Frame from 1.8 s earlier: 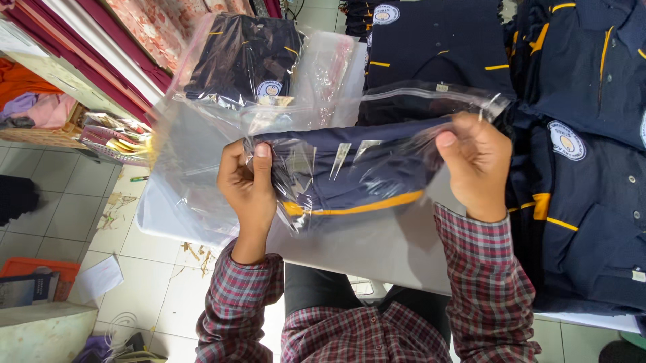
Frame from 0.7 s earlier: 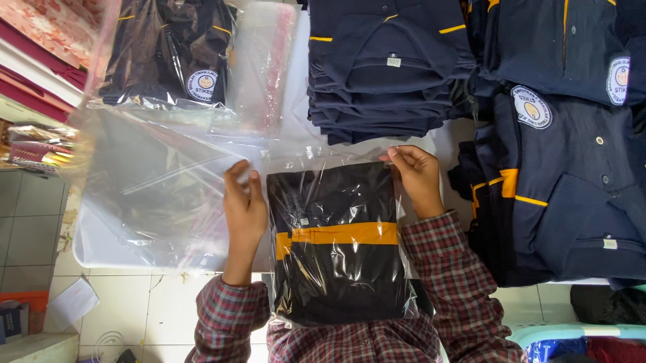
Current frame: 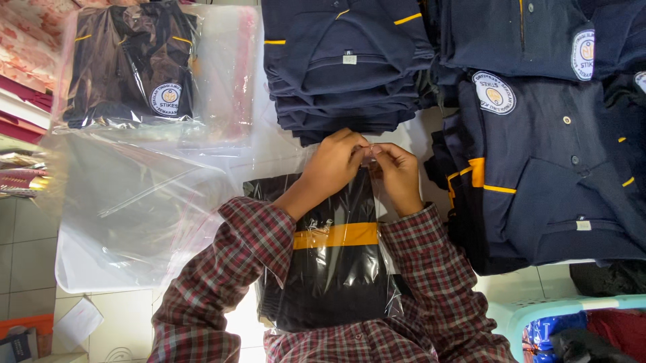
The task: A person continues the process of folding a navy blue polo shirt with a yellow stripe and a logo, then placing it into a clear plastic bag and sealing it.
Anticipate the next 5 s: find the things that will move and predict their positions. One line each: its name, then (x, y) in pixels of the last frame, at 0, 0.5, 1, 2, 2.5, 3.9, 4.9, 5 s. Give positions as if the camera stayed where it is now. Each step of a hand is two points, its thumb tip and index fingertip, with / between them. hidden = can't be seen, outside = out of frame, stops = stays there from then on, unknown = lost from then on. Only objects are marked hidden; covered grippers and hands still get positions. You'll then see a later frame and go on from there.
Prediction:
thin adhesive backing strip: hidden hidden (363, 148) (311, 148) (284, 155) (181, 164) hidden hidden
left hand: (367, 155)/(368, 154) (367, 151)/(363, 155) (366, 147)/(357, 149) (288, 151)/(286, 156) (264, 133)/(271, 131) (168, 186)/(163, 165) (228, 186)/(234, 182) (231, 183)/(236, 181)

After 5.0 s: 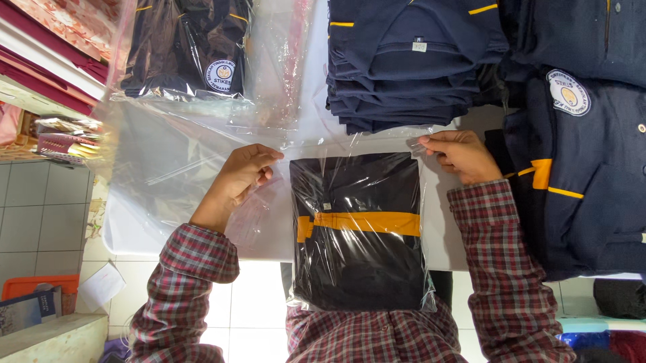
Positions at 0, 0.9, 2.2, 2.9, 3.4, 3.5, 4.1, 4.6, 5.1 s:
left hand: (276, 163)/(280, 161) (276, 161)/(277, 163) (284, 151)/(283, 158) (283, 151)/(281, 146) (271, 148)/(271, 151) (269, 149)/(271, 154) (272, 167)/(272, 171) (280, 191)/(281, 191) (274, 185)/(276, 180)
right hand: (421, 143)/(422, 146) (422, 150)/(422, 150) (418, 138)/(416, 152) (413, 134)/(415, 135) (426, 131)/(424, 134) (426, 133)/(426, 137) (432, 151)/(431, 153) (426, 172)/(425, 174) (429, 173)/(424, 173)

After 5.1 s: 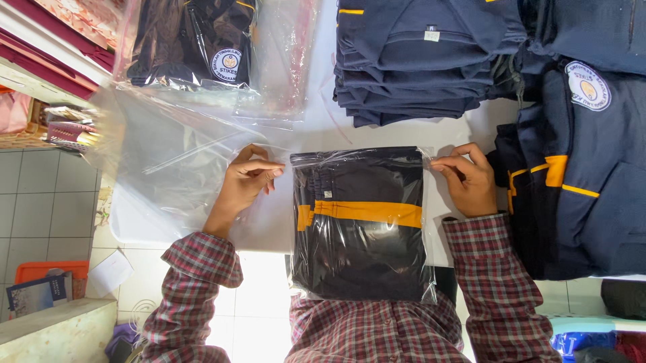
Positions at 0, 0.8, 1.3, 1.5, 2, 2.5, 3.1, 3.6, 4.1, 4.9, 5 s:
navy polo shirt in clear plastic bag: (359, 222) (363, 222) (360, 220) (360, 220) (360, 220) (360, 219) (361, 224) (363, 217) (361, 169) (352, 197) (352, 200)
thin adhesive backing strip: hidden (311, 194) (319, 178) (319, 178) (320, 180) (322, 178) hidden hidden hidden hidden (323, 190)
left hand: (280, 176)/(282, 171) (363, 196)/(342, 159) (361, 200)/(347, 161) (359, 198)/(347, 161) (359, 198)/(348, 162) (360, 198)/(348, 162) (317, 197)/(302, 173) (334, 222)/(301, 196) (304, 178)/(280, 175) (307, 189)/(268, 173) (344, 201)/(338, 180)
right hand: (438, 167)/(434, 167) (371, 207)/(375, 165) (364, 208)/(368, 170) (365, 206)/(367, 168) (364, 206)/(366, 168) (365, 204)/(366, 169) (403, 201)/(420, 169) (405, 211)/(417, 197) (422, 174)/(444, 165) (367, 213)/(371, 183) (356, 216)/(357, 181)

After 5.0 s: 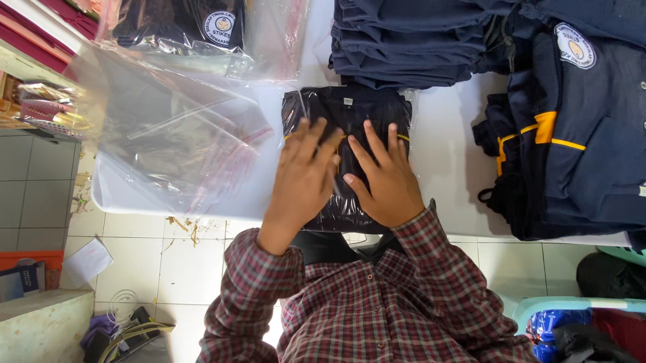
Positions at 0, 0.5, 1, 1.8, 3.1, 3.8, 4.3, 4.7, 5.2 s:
navy polo shirt in clear plastic bag: (346, 159) (346, 158) (346, 158) (350, 165) outside outside outside outside outside
left hand: (339, 157)/(333, 137) (352, 173)/(337, 134) (349, 183)/(332, 135) (297, 163)/(283, 142) outside outside outside (148, 42)/(126, 12) (183, 186)/(170, 169)
right hand: (349, 178)/(351, 143) (347, 180)/(349, 141) (352, 181)/(355, 140) (382, 161)/(397, 145) outside outside outside (182, 32)/(168, 4) (210, 166)/(202, 164)

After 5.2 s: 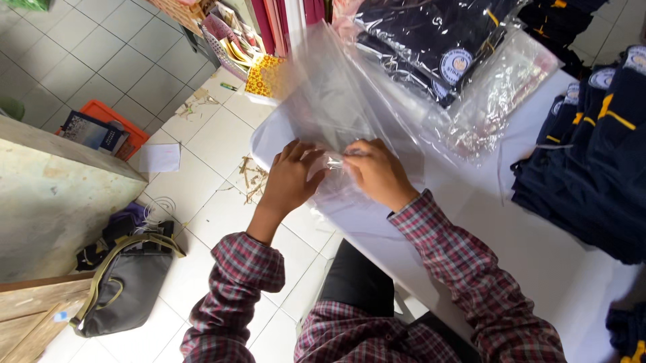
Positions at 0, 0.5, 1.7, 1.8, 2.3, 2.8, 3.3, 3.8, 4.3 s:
empty clear plastic bag: (333, 106) (337, 108) (434, 124) (453, 131) (488, 214) (521, 241) (533, 258) (527, 274) (532, 261)
left hand: (325, 176)/(323, 155) (343, 173)/(338, 156) (364, 186)/(359, 163) (378, 189)/(362, 166) (547, 289)/(551, 265) (528, 262)/(539, 260) (502, 227)/(511, 217) (485, 242)/(521, 236) (497, 240)/(507, 212)
right hand: (352, 173)/(347, 167) (366, 156)/(369, 151) (556, 124)/(547, 121) (580, 133)/(569, 132) (578, 232)/(585, 217) (551, 282)/(584, 245) (600, 283)/(590, 269) (587, 295)/(576, 285) (590, 297)/(615, 288)

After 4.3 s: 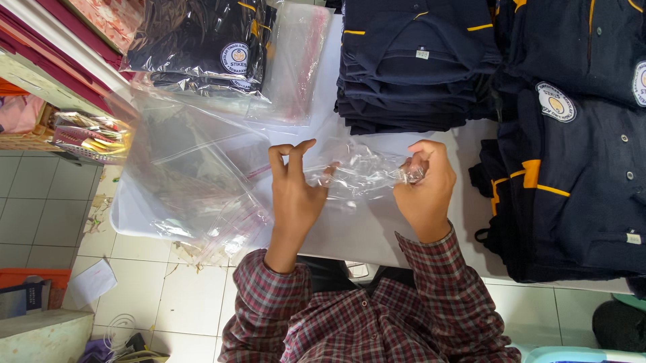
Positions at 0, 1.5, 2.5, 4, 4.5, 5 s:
empty clear plastic bag: (355, 173) (355, 164) (345, 184) (310, 176) (307, 178) (315, 178)
left hand: (326, 174)/(310, 149) (301, 164)/(295, 179) (364, 219)/(359, 222) (296, 146)/(294, 130) (285, 155)/(293, 118) (325, 137)/(314, 120)
right hand: (412, 173)/(411, 156) (416, 172)/(420, 159) (378, 176)/(373, 168) (354, 221)/(354, 210) (356, 235)/(348, 218) (367, 238)/(355, 219)

